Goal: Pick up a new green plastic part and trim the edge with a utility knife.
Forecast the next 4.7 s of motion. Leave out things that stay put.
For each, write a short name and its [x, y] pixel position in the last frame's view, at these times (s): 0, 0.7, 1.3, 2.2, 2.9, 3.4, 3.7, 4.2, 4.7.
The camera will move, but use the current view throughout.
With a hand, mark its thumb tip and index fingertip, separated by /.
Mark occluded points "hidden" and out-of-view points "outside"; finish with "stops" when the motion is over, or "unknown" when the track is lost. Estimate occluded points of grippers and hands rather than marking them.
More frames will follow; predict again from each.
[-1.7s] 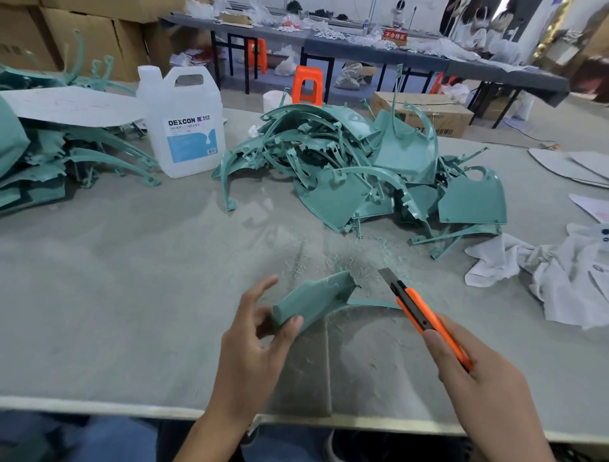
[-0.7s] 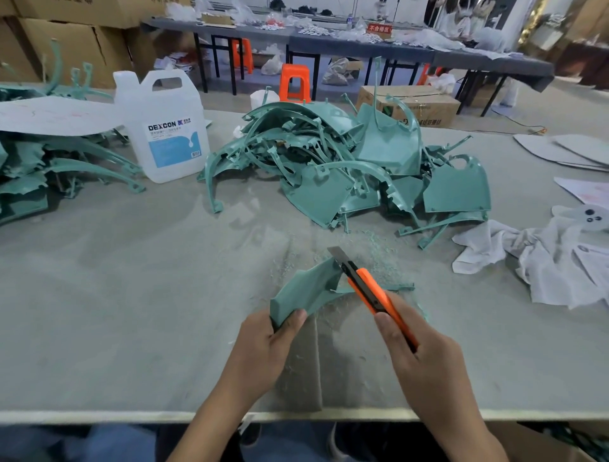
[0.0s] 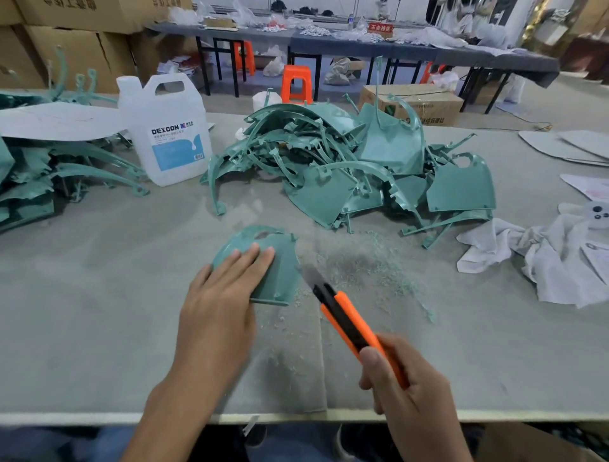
orange utility knife: [350, 324] [350, 311] [369, 281] [360, 344] [376, 316] [354, 339] [372, 304] [382, 314] [384, 319]
green plastic part with long arm: [262, 267] [264, 265] [292, 280] [274, 280] [280, 280] [281, 280] [281, 281] [293, 279] [336, 280]
left hand: [237, 309]/[267, 252] [236, 309]/[267, 252] [263, 313]/[294, 266] [255, 262]/[287, 230] [251, 266]/[293, 229] [250, 269]/[291, 234] [256, 265]/[289, 239] [276, 277]/[293, 276] [375, 323]/[352, 287]
right hand: [370, 363]/[361, 339] [368, 342]/[359, 329] [369, 310]/[356, 315] [363, 338]/[353, 337] [387, 325]/[368, 307] [357, 344]/[341, 340] [384, 309]/[364, 298] [373, 327]/[359, 328] [338, 359]/[352, 340]

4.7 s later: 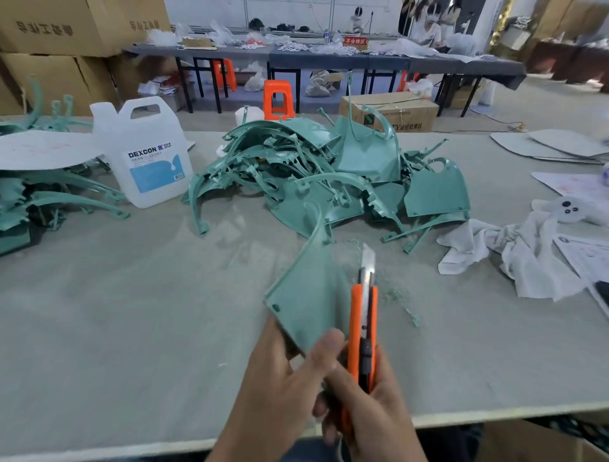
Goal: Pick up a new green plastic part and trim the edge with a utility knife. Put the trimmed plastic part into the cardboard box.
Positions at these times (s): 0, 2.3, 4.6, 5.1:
orange utility knife: [363, 329] [391, 254] hidden [383, 279]
green plastic part with long arm: [310, 293] [226, 280] hidden hidden
left hand: [348, 334]/[327, 299] [201, 297]/[216, 271] unknown
right hand: [318, 372]/[334, 351] [398, 277]/[391, 289] unknown

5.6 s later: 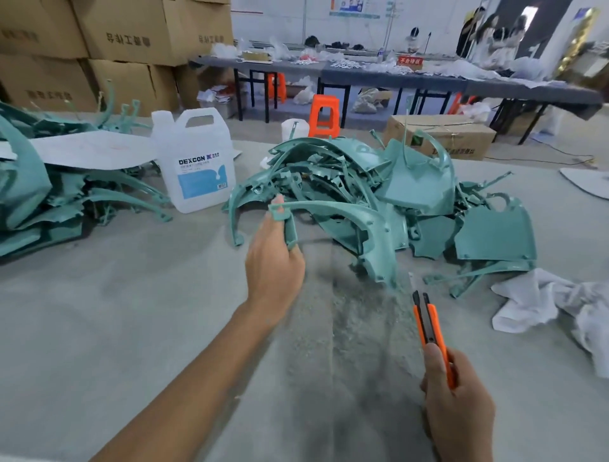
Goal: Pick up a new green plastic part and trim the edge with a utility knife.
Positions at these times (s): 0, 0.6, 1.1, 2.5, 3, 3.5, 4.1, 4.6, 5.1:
orange utility knife: [431, 331] [453, 332] [349, 393] [491, 169] [357, 316] [346, 321] [311, 347] [284, 350] [276, 348]
green plastic part with notch and thin arm: [289, 229] [170, 231] [151, 264] [213, 296] [268, 285] [244, 297] [217, 328] stops
green plastic part with curved arm: [375, 244] [328, 422] [347, 375] [477, 215] [482, 241] stops
left hand: [282, 243]/[281, 200] [176, 239]/[163, 188] [161, 273]/[152, 228] [226, 297]/[218, 275] [273, 296]/[273, 310] [251, 304]/[254, 317] [231, 334]/[237, 338] [232, 338]/[238, 343] [230, 337]/[237, 345]
right hand: [430, 343]/[430, 350] [452, 353]/[441, 365] [330, 423]/[366, 407] [468, 189]/[495, 209] [356, 333]/[360, 346] [351, 339]/[350, 338] [312, 362]/[321, 351] [282, 368]/[291, 384] [276, 367]/[279, 376]

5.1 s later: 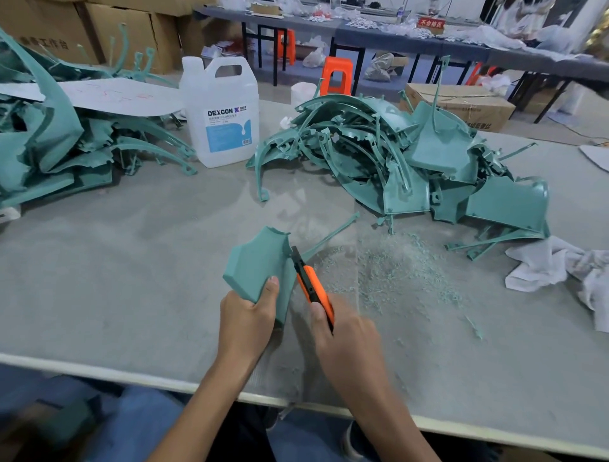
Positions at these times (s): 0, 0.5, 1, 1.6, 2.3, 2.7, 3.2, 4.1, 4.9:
orange utility knife: [313, 289] [339, 287] [372, 285] [362, 268] [368, 262] [381, 259] [368, 255] [371, 255] [413, 263]
green plastic part with notch and thin arm: [260, 267] [268, 265] [265, 273] [339, 270] [344, 268] [349, 270] [347, 272] [354, 272] [296, 275]
left hand: [270, 277]/[276, 285] [277, 276]/[281, 285] [245, 271]/[231, 249] [355, 297]/[328, 265] [356, 298]/[328, 278] [356, 298]/[330, 278] [354, 298]/[328, 276] [349, 297]/[331, 274] [263, 264]/[263, 251]
right hand: [314, 303]/[315, 313] [338, 296]/[335, 306] [376, 301]/[369, 296] [365, 278]/[367, 269] [373, 268]/[373, 268] [386, 272]/[383, 267] [374, 271]/[373, 254] [383, 270]/[382, 253] [416, 281]/[420, 265]

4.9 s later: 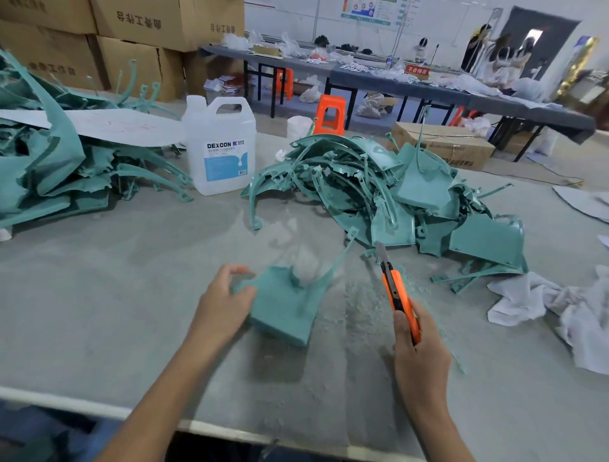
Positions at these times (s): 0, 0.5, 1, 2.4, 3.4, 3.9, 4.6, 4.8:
orange utility knife: [398, 295] [349, 313] [374, 260] [383, 309] [350, 314] [345, 305] [382, 312] [384, 317]
green plastic part with notch and thin arm: [285, 305] [286, 312] [286, 312] [282, 314] [300, 296] [296, 293] [298, 296] [304, 288]
left hand: [252, 292]/[253, 279] [311, 326]/[274, 275] [309, 326]/[271, 273] [271, 321]/[238, 295] [288, 312]/[293, 293] [286, 306]/[293, 309] [286, 319]/[285, 325] [289, 307]/[294, 304]
right hand: [401, 314]/[405, 297] [356, 330]/[357, 322] [380, 267]/[391, 272] [385, 331]/[388, 324] [363, 341]/[354, 312] [361, 325]/[352, 303] [388, 336]/[381, 322] [392, 345]/[383, 324]

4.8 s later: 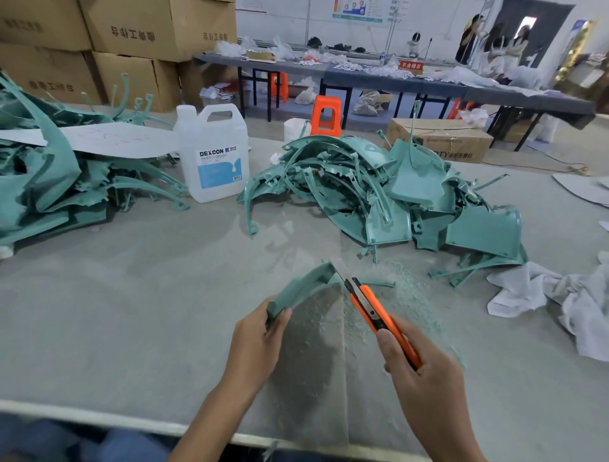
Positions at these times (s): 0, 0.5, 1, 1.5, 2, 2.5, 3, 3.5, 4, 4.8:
orange utility knife: [376, 314] [341, 330] [363, 313] [405, 314] [407, 324] [383, 330] [355, 291] [356, 302] [362, 288] [363, 297]
green plastic part with notch and thin arm: [300, 290] [316, 281] [314, 283] [312, 281] [238, 209] [292, 295] [301, 295] [299, 297] stops
left hand: [286, 309]/[290, 306] [294, 303]/[302, 290] [296, 299]/[302, 289] [290, 303]/[283, 319] [211, 165]/[204, 168] [293, 285]/[278, 272] [296, 292]/[285, 286] [286, 302]/[282, 300] [287, 303]/[271, 312] [287, 303]/[271, 313]
right hand: [385, 342]/[376, 322] [353, 355]/[352, 318] [378, 337]/[376, 307] [412, 342]/[408, 321] [412, 351]/[411, 328] [388, 351]/[381, 347] [363, 310]/[352, 307] [372, 320]/[359, 316] [382, 308]/[366, 303] [380, 316]/[365, 312]

